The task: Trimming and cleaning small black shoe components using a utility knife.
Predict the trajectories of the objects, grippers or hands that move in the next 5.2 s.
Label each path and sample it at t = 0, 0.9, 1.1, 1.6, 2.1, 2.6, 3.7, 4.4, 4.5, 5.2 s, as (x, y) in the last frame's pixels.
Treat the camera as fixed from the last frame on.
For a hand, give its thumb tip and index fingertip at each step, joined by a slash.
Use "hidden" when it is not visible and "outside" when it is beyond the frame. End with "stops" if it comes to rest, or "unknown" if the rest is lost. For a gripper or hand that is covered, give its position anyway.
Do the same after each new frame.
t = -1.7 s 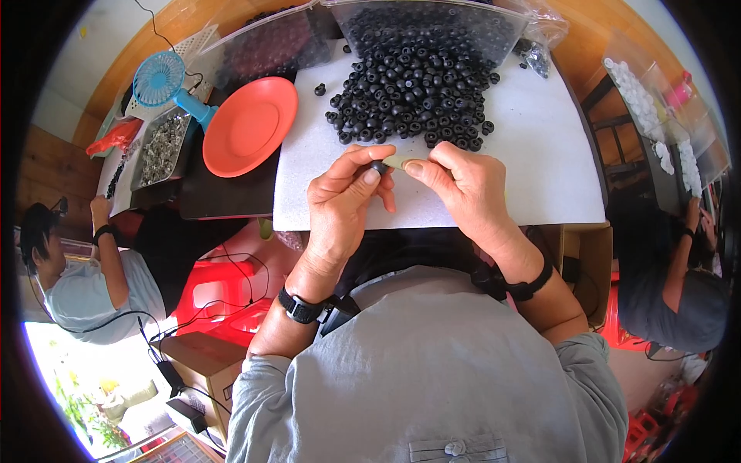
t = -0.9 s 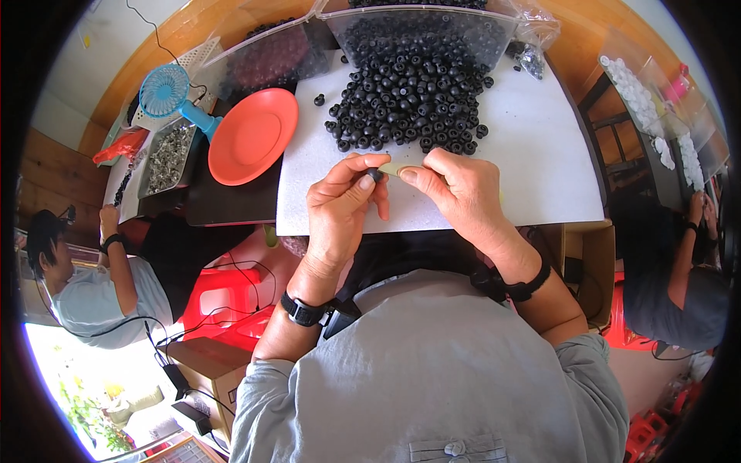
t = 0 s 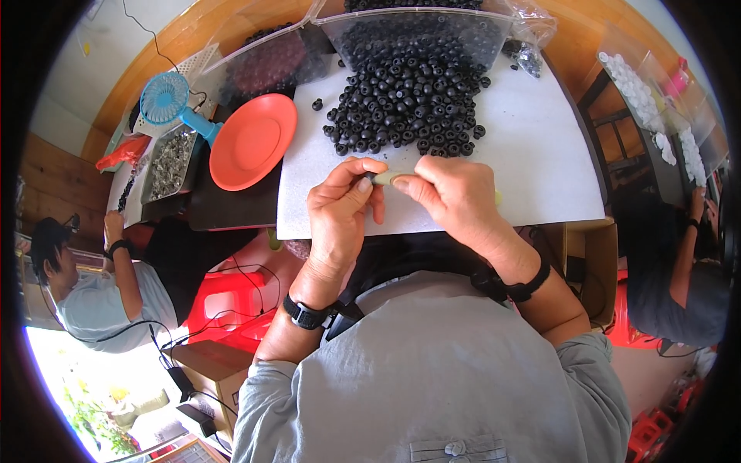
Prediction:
small knife with yellow-green handle: (393, 179) (394, 181) (392, 185) (393, 188) (391, 191) (394, 188) (418, 163) (407, 172) stops
small round black shoe component: (369, 177) (246, 140) (252, 138) (266, 133) (280, 129) stops
small round black shoe component: (317, 104) (317, 104) (317, 104) (319, 130) (322, 158) (343, 178) (359, 174) (383, 178) stops
left hand: (370, 180)/(382, 164) (250, 144)/(254, 129) (272, 141)/(272, 123) (311, 125)/(330, 113) (322, 161)/(324, 144) (336, 187)/(341, 169) (358, 177)/(368, 168) (378, 179)/(390, 157) (378, 179)/(390, 157) (378, 182)/(389, 164)
right hand: (399, 180)/(433, 187) (401, 183)/(430, 189) (400, 187)/(431, 192) (402, 192)/(430, 194) (402, 196)/(429, 197) (404, 191)/(429, 194) (425, 169)/(445, 170) (413, 175)/(436, 180) (413, 175)/(436, 180) (410, 180)/(438, 187)

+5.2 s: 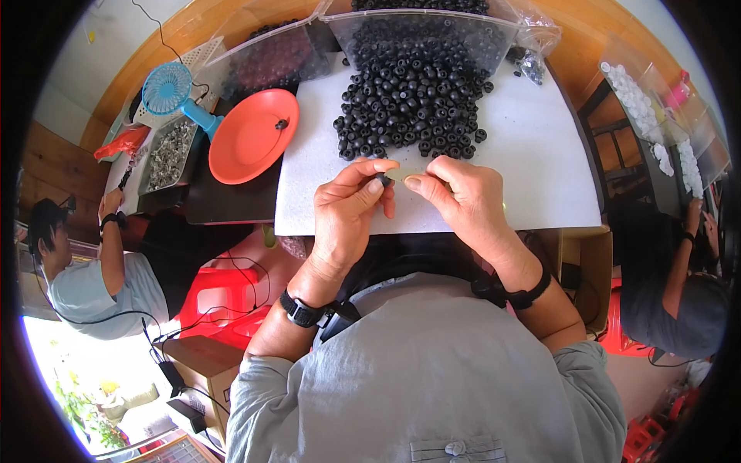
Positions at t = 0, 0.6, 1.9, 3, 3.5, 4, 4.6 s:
small knife with yellow-green handle: (405, 176) (410, 173) (401, 194) (412, 190) (427, 166) (414, 174) (411, 175)
small round black shoe component: (382, 179) (377, 176) (277, 144) (258, 130) stops
small round black shoe component: hidden hidden hidden (367, 167) (387, 172) (391, 177) (389, 179)
left hand: (378, 181)/(390, 163) (373, 177)/(387, 159) (265, 142)/(271, 128) (365, 172)/(374, 160) (382, 174)/(396, 157) (385, 181)/(396, 157) (387, 182)/(400, 163)
right hand: (411, 180)/(438, 188) (418, 176)/(437, 183) (410, 193)/(437, 198) (421, 194)/(436, 192) (432, 174)/(445, 183) (421, 177)/(437, 184) (417, 180)/(437, 187)

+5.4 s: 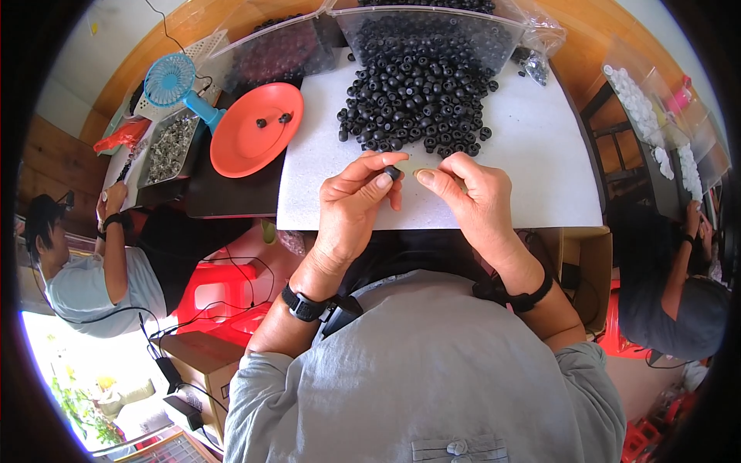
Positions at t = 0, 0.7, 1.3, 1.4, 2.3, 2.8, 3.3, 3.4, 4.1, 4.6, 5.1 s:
small knife with yellow-green handle: (416, 170) (414, 172) (411, 174) (411, 174) (411, 179) (423, 175) (419, 185) (417, 187) (415, 191) stops
small round black shoe component: (391, 172) (390, 174) (389, 176) (389, 176) (388, 169) (281, 130) (256, 131) stops
left hand: (389, 178)/(402, 157) (386, 177)/(401, 156) (386, 179)/(399, 162) (386, 179)/(399, 164) (385, 172)/(398, 159) (281, 136)/(285, 119) (372, 146)/(376, 134) (385, 150)/(389, 137) (376, 142)/(387, 132) (386, 149)/(394, 139) (387, 148)/(390, 138)
right hand: (424, 174)/(442, 183) (422, 176)/(445, 188) (418, 179)/(448, 190) (418, 179)/(445, 190) (419, 183)/(446, 192) (433, 178)/(457, 188) (426, 190)/(454, 198) (425, 191)/(449, 194) (423, 197)/(450, 202) stops

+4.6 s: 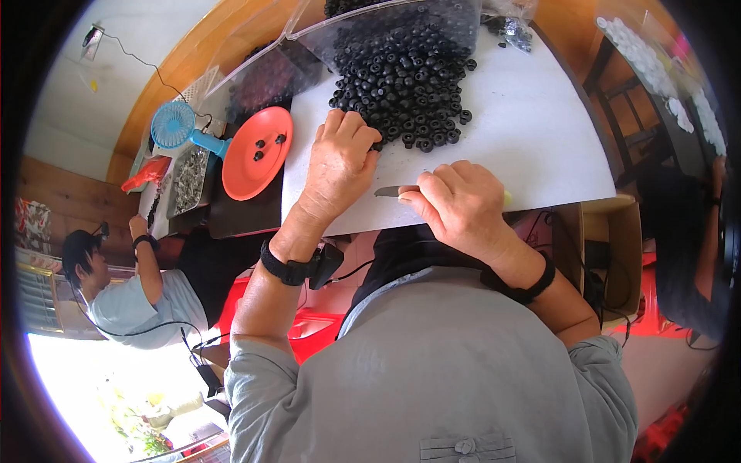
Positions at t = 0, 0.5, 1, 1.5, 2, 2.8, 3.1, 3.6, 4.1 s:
small knife with yellow-green handle: (398, 191) (398, 193) (400, 191) (403, 185) (409, 162) (438, 184) (407, 166) (389, 162) (380, 152)
small round black shoe component: hidden (373, 143) (349, 169) (343, 171) (344, 171) (350, 175) (349, 172) (337, 167) (341, 167)
left hand: (372, 152)/(376, 141) (371, 152)/(370, 141) (339, 166)/(346, 157) (337, 172)/(349, 154) (336, 175)/(348, 157) (343, 178)/(354, 160) (344, 175)/(354, 157) (329, 172)/(345, 151) (334, 169)/(348, 150)
right hand: (407, 194)/(435, 197) (410, 196)/(433, 197) (411, 194)/(430, 189) (413, 187)/(435, 189) (437, 174)/(419, 158) (475, 187)/(443, 175) (414, 166)/(425, 164) (393, 165)/(420, 165) (383, 153)/(408, 158)

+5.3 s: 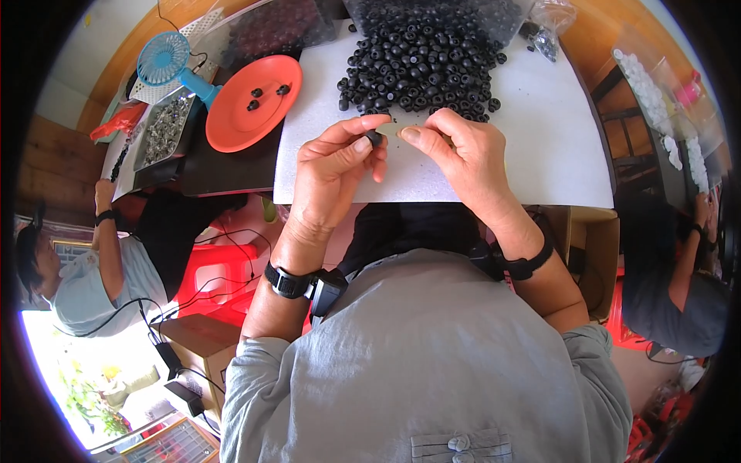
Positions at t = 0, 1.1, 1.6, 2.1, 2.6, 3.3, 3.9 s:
small knife with yellow-green handle: (399, 131) (397, 138) (396, 140) (402, 138) (397, 138) (395, 153) (394, 164)
small round black shoe component: (373, 138) (372, 144) (373, 146) (371, 142) (373, 145) (275, 97) (264, 93)
left hand: (366, 141)/(381, 120) (364, 142)/(381, 122) (363, 143)/(381, 128) (365, 141)/(382, 122) (366, 144)/(382, 125) (275, 103)/(282, 85) (375, 124)/(389, 111)
right hand: (409, 132)/(432, 143) (405, 139)/(436, 149) (404, 142)/(437, 151) (408, 142)/(438, 151) (406, 138)/(439, 150) (404, 155)/(438, 158) (404, 167)/(438, 166)

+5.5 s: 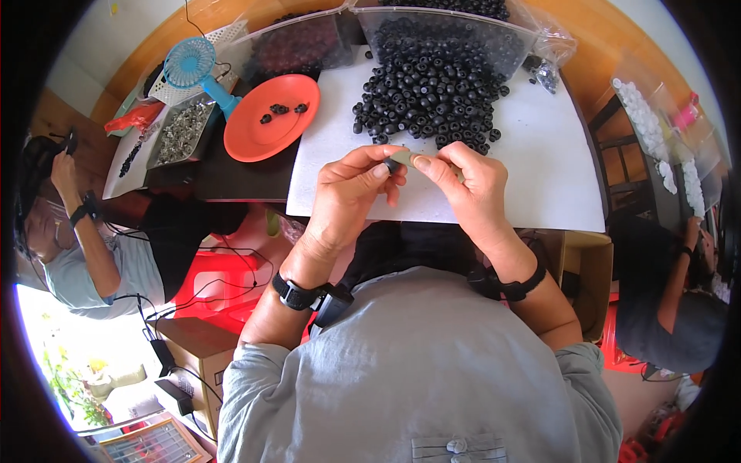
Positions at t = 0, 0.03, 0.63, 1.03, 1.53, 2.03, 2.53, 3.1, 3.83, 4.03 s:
small knife with yellow-green handle: (411, 159) (411, 158) (408, 160) (406, 164) (408, 163) (406, 169) (408, 165) (402, 176) (401, 188) (400, 188)
small round black shoe component: (393, 166) (392, 165) (388, 166) (386, 168) (386, 168) (385, 166) (387, 168) (384, 166) (309, 124) (290, 115)
left hand: (383, 166)/(398, 150) (384, 166)/(398, 150) (384, 168)/(397, 147) (382, 172)/(396, 152) (381, 168)/(396, 149) (382, 168)/(395, 150) (382, 169)/(395, 149) (377, 169)/(391, 154) (330, 136)/(336, 123) (371, 148)/(380, 135)
right hand: (421, 158)/(442, 173) (420, 158)/(442, 173) (417, 160)/(444, 174) (414, 165)/(444, 179) (418, 163)/(444, 178) (414, 169)/(444, 181) (416, 165)/(445, 179) (410, 173)/(443, 184) (408, 189)/(440, 189) (408, 191)/(438, 190)

